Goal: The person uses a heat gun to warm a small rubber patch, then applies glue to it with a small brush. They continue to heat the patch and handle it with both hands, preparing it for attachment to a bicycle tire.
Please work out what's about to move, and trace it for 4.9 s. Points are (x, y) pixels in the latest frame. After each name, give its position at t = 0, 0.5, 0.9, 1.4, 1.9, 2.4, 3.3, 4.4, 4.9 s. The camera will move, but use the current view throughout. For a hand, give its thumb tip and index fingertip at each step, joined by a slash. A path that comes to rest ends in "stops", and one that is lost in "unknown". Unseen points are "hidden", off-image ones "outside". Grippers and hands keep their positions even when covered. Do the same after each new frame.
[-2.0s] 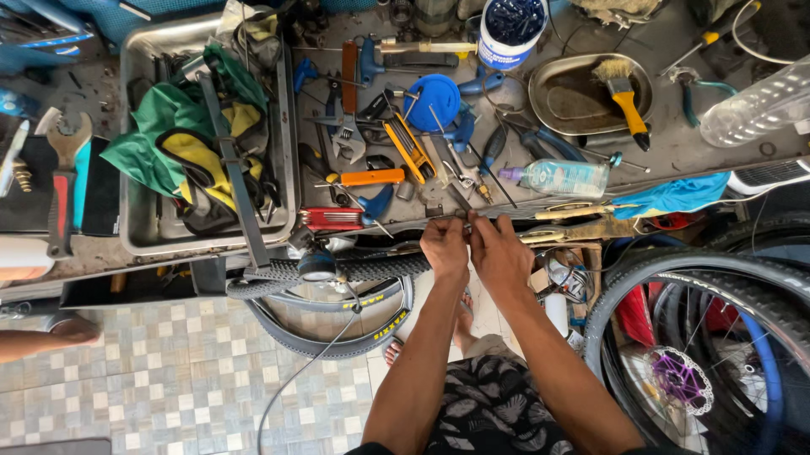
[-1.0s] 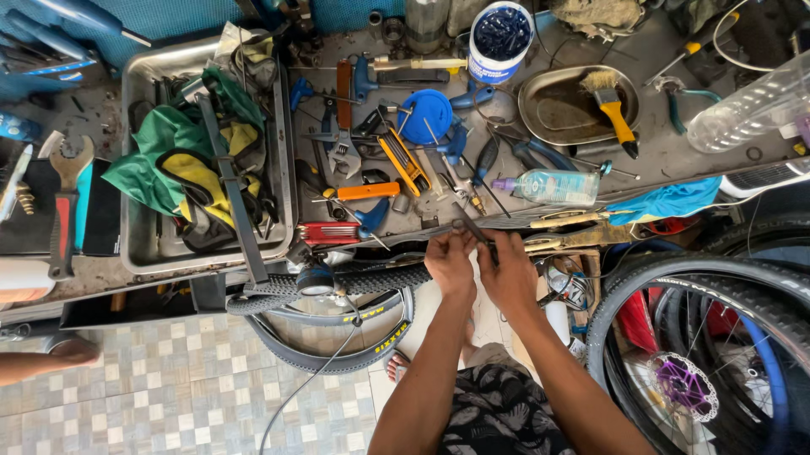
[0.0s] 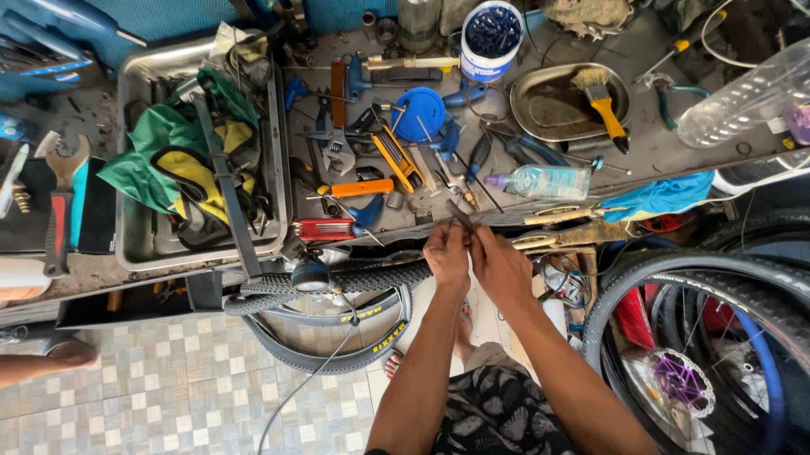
flat metal file: (461, 216) (462, 218) (464, 206) (469, 227) (468, 222) (467, 214) (468, 218) (499, 236) (492, 213)
small dark pad (patch): hidden hidden hidden (470, 246) (469, 242) (468, 235) (469, 232) (475, 230) (464, 229)
right hand: (475, 241)/(478, 230) (477, 246)/(478, 231) (474, 223)/(478, 217) (482, 251)/(483, 237) (479, 243)/(479, 232) (480, 236)/(481, 225) (482, 240)/(482, 230) (492, 234)/(495, 237) (497, 237)/(498, 215)

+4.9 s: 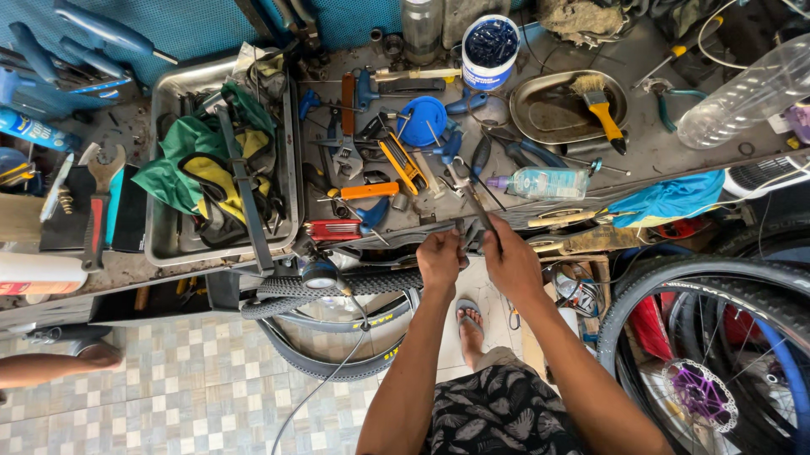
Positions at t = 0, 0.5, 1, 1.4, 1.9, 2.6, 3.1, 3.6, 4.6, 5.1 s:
flat metal file: (478, 210) (459, 220) (452, 212) (451, 203) (448, 208) (495, 188) (482, 139) stops
clear spray bottle with purple nozzle: (543, 183) (543, 183) (543, 183) (543, 183) (543, 183) (543, 183) (517, 185) (540, 219) (502, 227) (520, 204)
small dark pad (patch): (458, 229) (462, 233) hidden hidden hidden (464, 235) (448, 221) (461, 200) (463, 185) (456, 190)
left hand: (455, 231)/(458, 237) (454, 221)/(461, 226) (457, 223)/(462, 229) (454, 223)/(459, 225) (451, 221)/(456, 224) (455, 226)/(458, 229) (441, 231)/(432, 204) (451, 199)/(455, 189) (456, 183)/(459, 178) (447, 187)/(451, 182)
right hand: (486, 234)/(488, 214) (479, 246)/(474, 229) (472, 238)/(468, 223) (472, 230)/(468, 211) (468, 235)/(465, 214) (496, 197)/(504, 184) (501, 195)/(512, 164) (509, 213)/(507, 162) (474, 220)/(475, 172) (486, 203)/(496, 146)

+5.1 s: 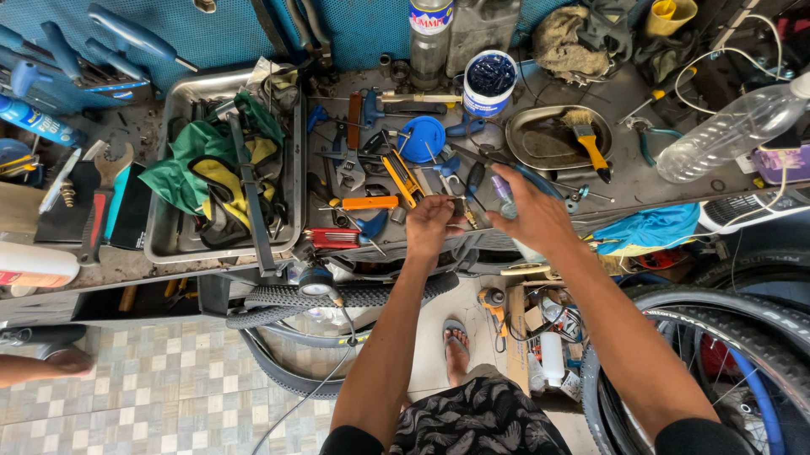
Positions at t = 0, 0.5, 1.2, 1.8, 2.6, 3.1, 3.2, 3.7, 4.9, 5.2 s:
clear spray bottle with purple nozzle: (519, 222) (512, 212) (524, 221) (524, 221) (524, 221) (513, 222) (513, 219) (525, 225) (480, 259) (479, 271)
small dark pad (patch): (458, 207) (437, 209) (391, 225) (409, 238) (404, 226) (438, 225) stops
small dark pad (patch): hidden hidden hidden (391, 241) (406, 247) (439, 239) (443, 234) (448, 222) (445, 231) (438, 233)
left hand: (450, 204)/(454, 200) (437, 200)/(439, 196) (383, 220)/(389, 210) (381, 246)/(384, 231) (399, 237)/(405, 237) (439, 224)/(443, 231) (444, 223)/(446, 227) (454, 216)/(452, 218) (444, 216)/(444, 223) (436, 220)/(438, 227)
right hand: (487, 220)/(499, 168) (490, 221)/(485, 176) (432, 234)/(419, 228) (431, 237)/(420, 225) (432, 223)/(420, 195) (475, 228)/(475, 195) (496, 236)/(496, 198) (513, 236)/(516, 211) (454, 254)/(448, 209) (464, 245)/(452, 213)

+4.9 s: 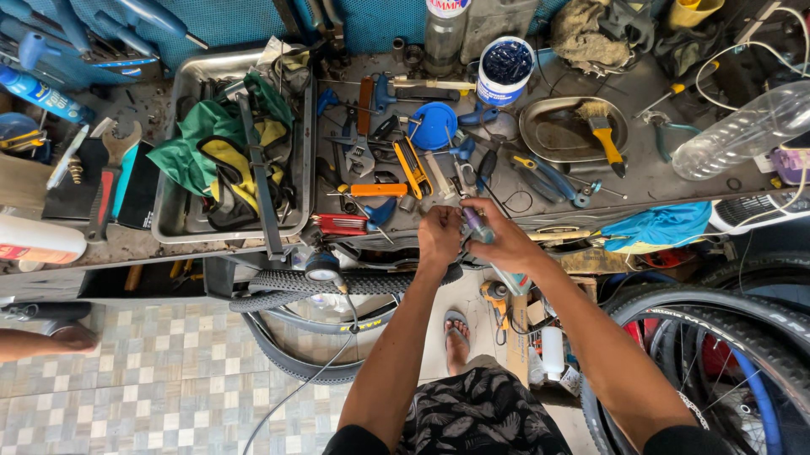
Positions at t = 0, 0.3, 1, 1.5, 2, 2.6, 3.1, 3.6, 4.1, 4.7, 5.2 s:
flat metal file: (501, 152) (501, 152) (501, 152) (497, 148) (493, 145) (506, 148) (458, 219) (454, 217) (458, 204) (452, 214) (452, 212)
clear spray bottle with purple nozzle: (497, 253) (497, 265) (496, 265) (541, 206) (532, 190) stops
small dark pad (patch): (458, 222) (451, 225) (449, 223) (438, 229) (442, 242) (446, 236) (463, 242) stops
left hand: (458, 208)/(457, 215) (449, 212)/(451, 218) (453, 213)/(451, 219) (447, 223)/(448, 229) (451, 233)/(455, 241) (453, 229)/(456, 239) (455, 227)/(461, 234) stops
right hand: (468, 247)/(464, 200) (479, 238)/(467, 205) (469, 234)/(471, 210) (501, 192)/(497, 159) (518, 159)/(517, 149) (527, 158)/(538, 155) (476, 239)/(470, 222) (473, 240)/(468, 224) (473, 236)/(467, 216) (471, 242)/(466, 222) (471, 235)/(465, 219)

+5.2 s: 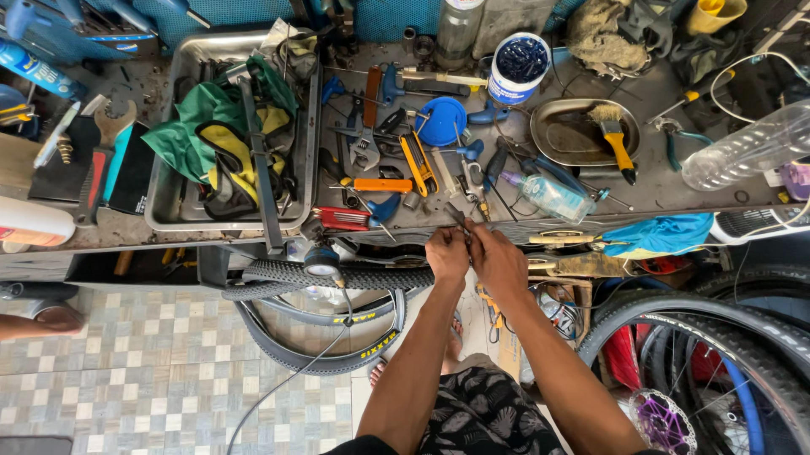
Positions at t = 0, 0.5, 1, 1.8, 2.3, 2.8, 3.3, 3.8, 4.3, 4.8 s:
flat metal file: (457, 216) (457, 220) (457, 217) (455, 218) (457, 216) (455, 217) (454, 216) (453, 221) (456, 218) (460, 193)
right hand: (473, 238)/(468, 221) (474, 245)/(468, 224) (475, 241)/(469, 223) (473, 245)/(467, 225) (474, 244)/(468, 224) (473, 241)/(467, 223) (473, 241)/(468, 223) (471, 240)/(466, 224) (475, 242)/(468, 223) (475, 214)/(473, 193)

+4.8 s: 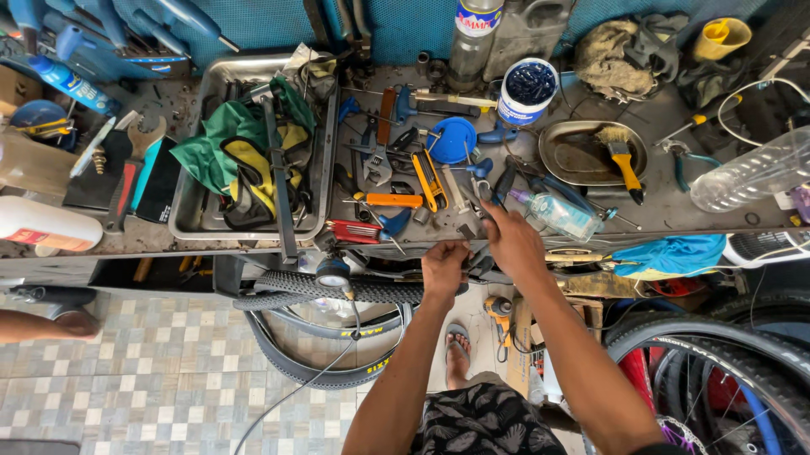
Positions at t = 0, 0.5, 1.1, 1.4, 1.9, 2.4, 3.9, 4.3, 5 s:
flat metal file: (473, 202) (541, 160) (541, 160) (541, 160) (541, 160) (541, 160) (541, 160) (541, 160) hidden
clear spray bottle with purple nozzle: (561, 215) (576, 221) (596, 244) (591, 224) (591, 215) (586, 213) (597, 209) stops
small dark pad (patch): (466, 254) (470, 237) (535, 196) (542, 188) (545, 179) (546, 176) (539, 190) stops
left hand: (465, 245)/(467, 249) (466, 222)/(469, 223) (538, 189)/(538, 188) (544, 174)/(544, 173) (542, 169)/(541, 171) (543, 167)/(542, 170) (537, 180)/(534, 178) stops
right hand: (487, 224)/(485, 203) (533, 215)/(540, 196) (562, 218)/(575, 183) (554, 199)/(562, 173) (555, 200)/(564, 169) (555, 198)/(561, 166) stops

